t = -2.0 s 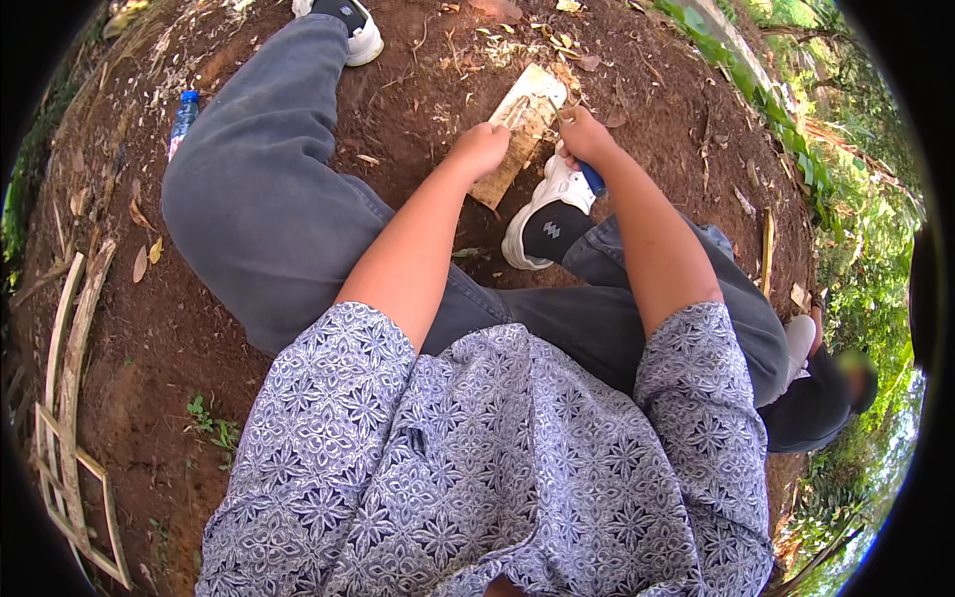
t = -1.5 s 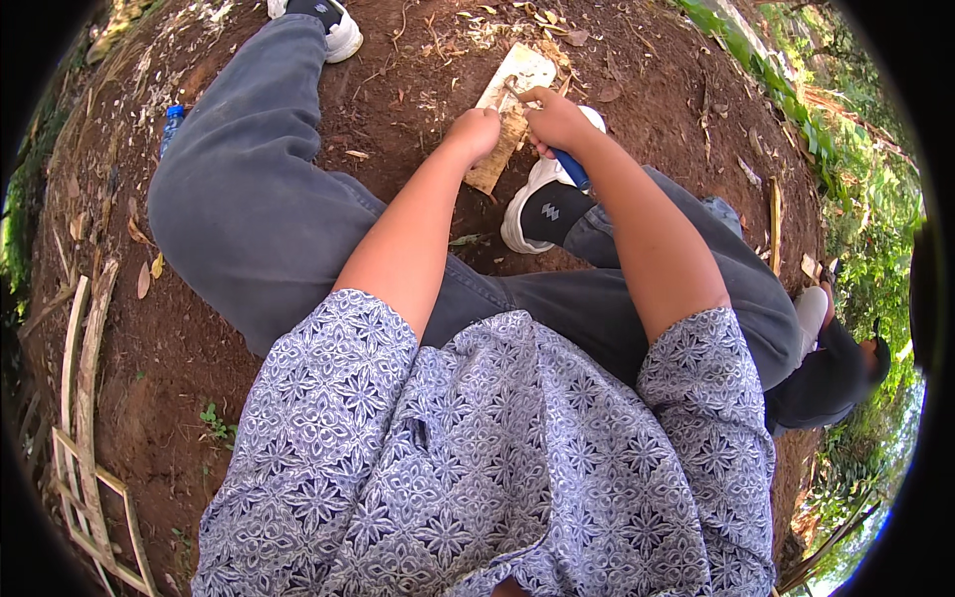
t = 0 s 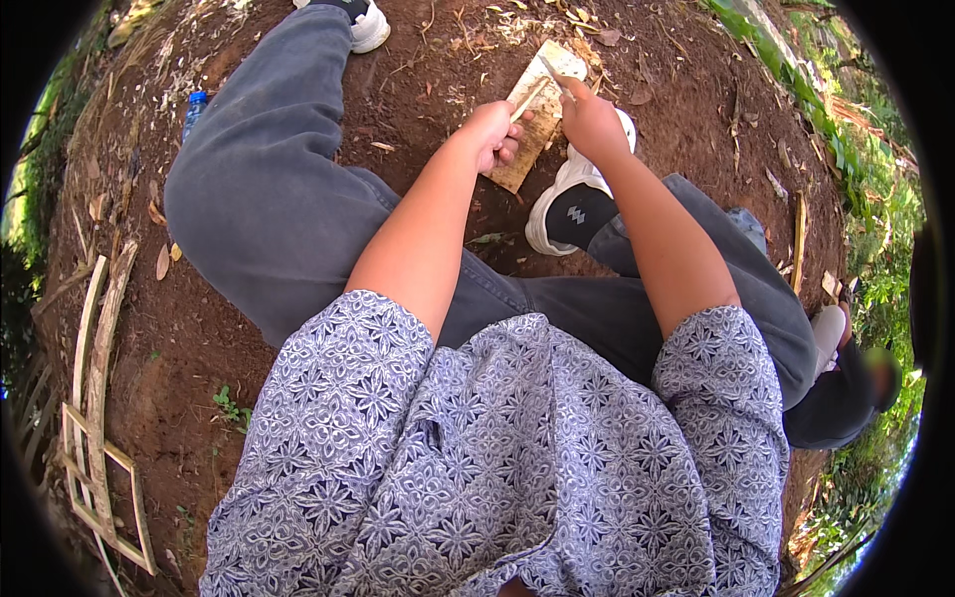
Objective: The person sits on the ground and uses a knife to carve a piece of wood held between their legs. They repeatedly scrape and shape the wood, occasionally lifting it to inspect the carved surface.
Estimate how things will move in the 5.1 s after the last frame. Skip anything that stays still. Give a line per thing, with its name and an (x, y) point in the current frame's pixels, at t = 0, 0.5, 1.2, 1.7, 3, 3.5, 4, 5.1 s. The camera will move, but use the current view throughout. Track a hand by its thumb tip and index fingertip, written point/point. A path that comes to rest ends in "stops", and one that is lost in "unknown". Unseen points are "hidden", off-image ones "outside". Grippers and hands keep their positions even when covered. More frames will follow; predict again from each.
thin wooden stick: (525, 103) (535, 100) (544, 101) (539, 103) (542, 99) (548, 107) (546, 108) (516, 108)
blue-handled chisel: (567, 94) (593, 151) (587, 151) (597, 144) (593, 143) (602, 146) (601, 149) (593, 154)
left hand: (514, 110)/(530, 121) (522, 113)/(532, 124) (530, 117)/(540, 127) (532, 118)/(539, 127) (536, 109)/(527, 132) (541, 117)/(531, 140) (541, 123)/(529, 141) (513, 111)/(507, 130)
right hand: (567, 109)/(561, 89) (567, 114)/(561, 102) (565, 121)/(559, 116) (574, 118)/(567, 126) (573, 118)/(570, 121) (581, 116)/(577, 104) (578, 121)/(570, 123) (541, 122)/(544, 119)

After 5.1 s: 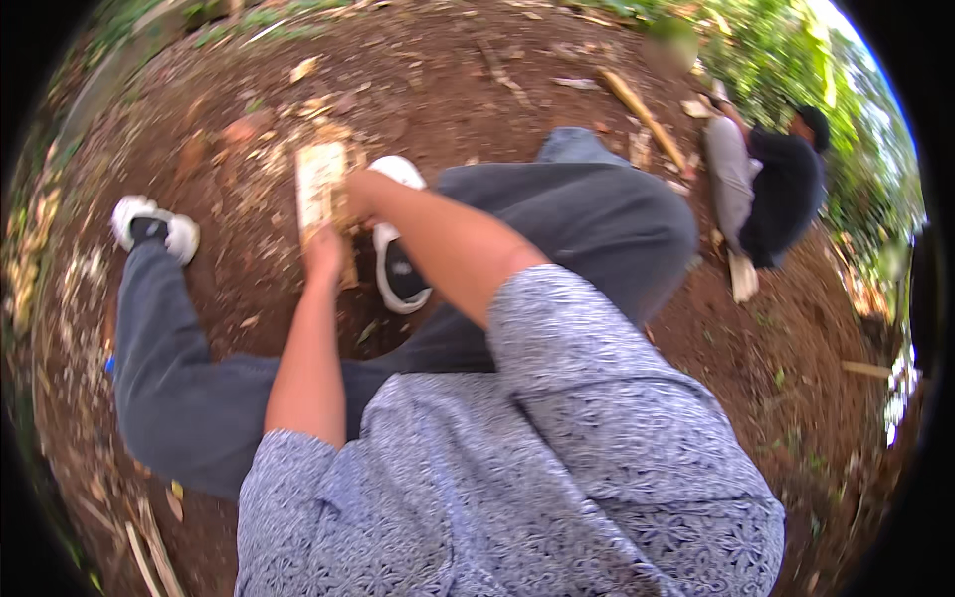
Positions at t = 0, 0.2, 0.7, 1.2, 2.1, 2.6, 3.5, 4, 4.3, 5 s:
thin wooden stick: (327, 213) (336, 203) (330, 204) (337, 202) (340, 206) (337, 204) (291, 187) (504, 19) (455, 19) (288, 193)
blue-handled chisel: (403, 202) (402, 204) (389, 199) (400, 188) (392, 194) (404, 197) (616, 116) (528, 150) (507, 161) (568, 226)
left hand: (325, 219)/(336, 233) (333, 216)/(343, 239) (329, 216)/(346, 236) (334, 217)/(346, 236) (341, 221)/(349, 241) (339, 218)/(346, 240) (305, 209)/(310, 214) (534, 103)/(495, 61) (487, 78)/(452, 61) (304, 223)/(299, 220)
right hand: (351, 209)/(353, 204) (370, 203)/(349, 192) (359, 194)/(346, 191) (363, 190)/(356, 188) (359, 187)/(366, 199) (360, 193)/(357, 193) (599, 91)/(578, 84) (553, 154)/(517, 150) (534, 149)/(500, 150) (569, 214)/(562, 209)

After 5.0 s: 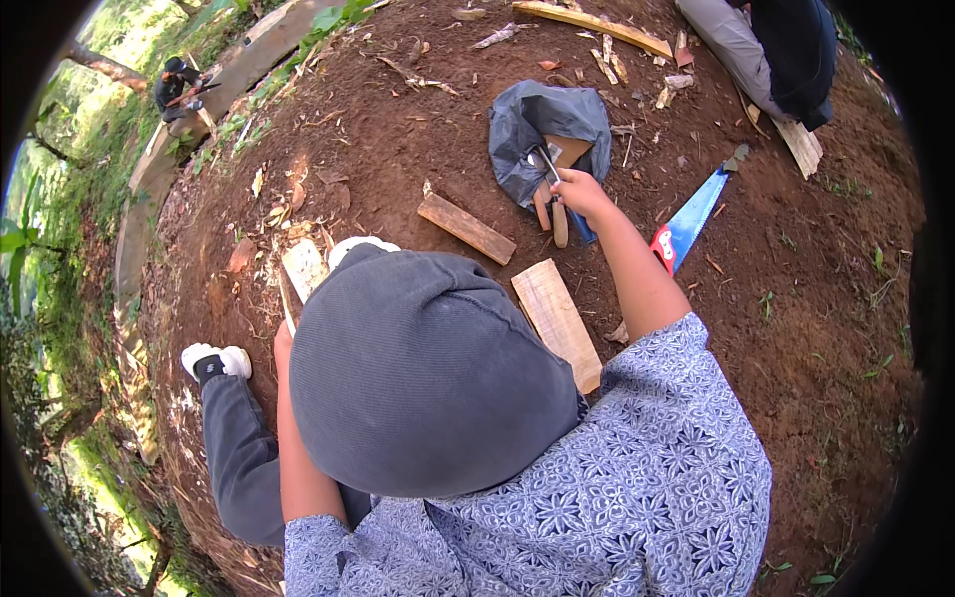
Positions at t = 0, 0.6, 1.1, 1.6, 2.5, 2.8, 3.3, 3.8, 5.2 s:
thin wooden stick: (286, 303) (303, 301) (317, 300) (325, 303) (270, 303) (287, 307) (322, 298) (330, 292) (333, 275)
blue-handled chisel: (566, 194) (588, 207) (563, 199) hidden hidden hidden hidden hidden hidden
blue-handled chisel: hidden hidden (603, 226) (557, 208) (421, 167) (366, 204) (341, 258) (361, 275) (378, 271)
left hand: (310, 320)/(308, 318) (314, 319)/(327, 315) (323, 313)/(330, 316) (327, 311)/(338, 304) (270, 298)/(281, 283) (269, 306)/(275, 294) (316, 317)/(313, 312) (331, 316)/(341, 314) (345, 294)/(362, 296)
right hand: (554, 185)/(547, 181) (580, 198)/(576, 175) (601, 235)/(609, 225) (624, 231)/(624, 228) (437, 178)/(435, 172) (375, 209)/(373, 204) (351, 263)/(339, 258) (365, 279)/(351, 277) (345, 283)/(339, 280)

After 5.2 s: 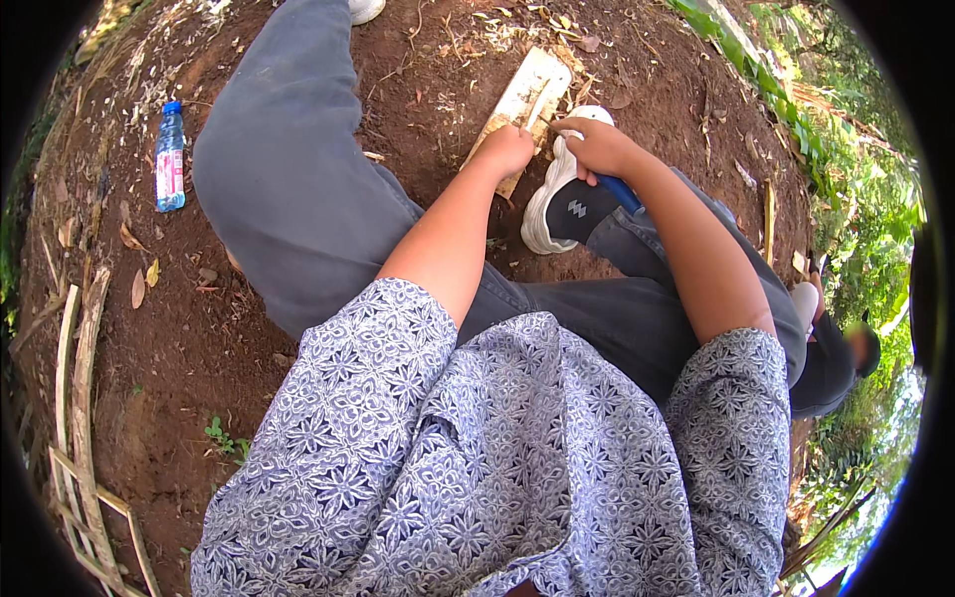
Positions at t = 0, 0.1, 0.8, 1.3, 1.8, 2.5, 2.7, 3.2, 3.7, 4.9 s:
blue-handled chisel: (600, 172) (595, 174) (573, 187) (547, 186) (575, 151) (564, 189) (540, 193) (591, 138) (573, 184) (572, 188)
right hand: (573, 141)/(554, 125) (568, 141)/(552, 127) (546, 140)/(543, 134) (529, 128)/(535, 134) (570, 97)/(570, 92) (540, 135)/(539, 134) (526, 130)/(532, 132) (585, 87)/(590, 81) (548, 133)/(546, 132) (544, 135)/(543, 132)

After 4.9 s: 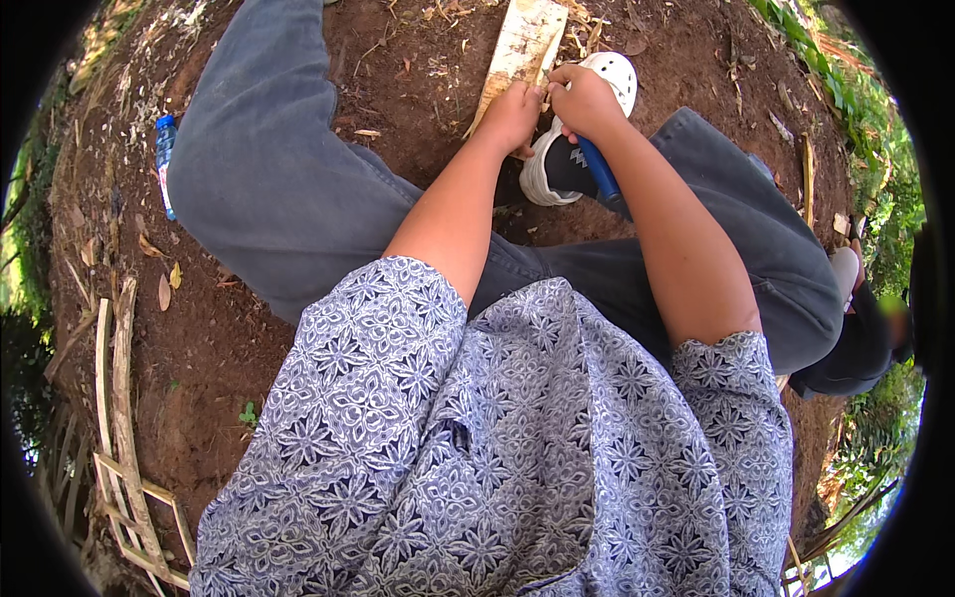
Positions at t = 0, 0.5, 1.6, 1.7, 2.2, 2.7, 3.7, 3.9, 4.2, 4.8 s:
thin wooden stick: (545, 63) (550, 71) (539, 48) (536, 50) (545, 69) (546, 85) (535, 49) (550, 68) (543, 63) (539, 56)
blue-handled chisel: (588, 146) (627, 85) (553, 149) (556, 140) (599, 152) (563, 117) (560, 154) (587, 87) (601, 147) (578, 161)
right hand: (549, 90)/(550, 87) (598, 25)/(598, 19) (537, 78)/(543, 71) (554, 65)/(559, 58) (558, 92)/(557, 88) (557, 50)/(561, 45) (537, 77)/(540, 74) (571, 19)/(573, 15) (555, 78)/(556, 75) (543, 88)/(546, 81)

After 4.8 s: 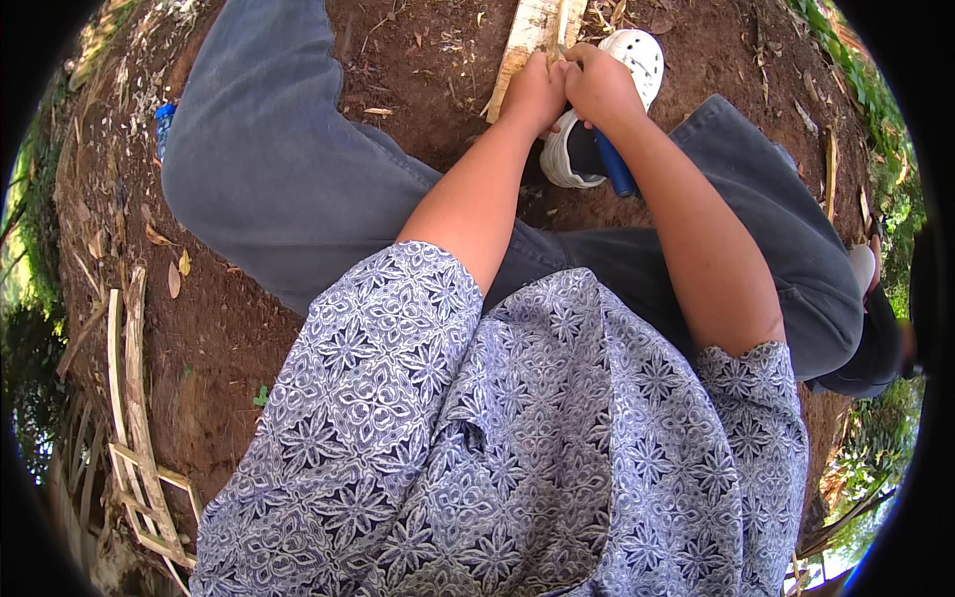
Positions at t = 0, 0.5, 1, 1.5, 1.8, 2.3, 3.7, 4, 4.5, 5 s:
blue-handled chisel: (603, 142) (638, 72) (609, 126) (629, 51) (647, 115) (610, 130) (601, 128) (618, 67) (614, 113) (621, 71)
right hand: (566, 64)/(569, 57) (607, 8)/(604, 5) (573, 61)/(572, 53) outside (597, 49)/(592, 44) (567, 63)/(570, 63) (564, 50)/(566, 44) (618, 0)/outside (573, 46)/(570, 39) (595, 5)/(592, 0)

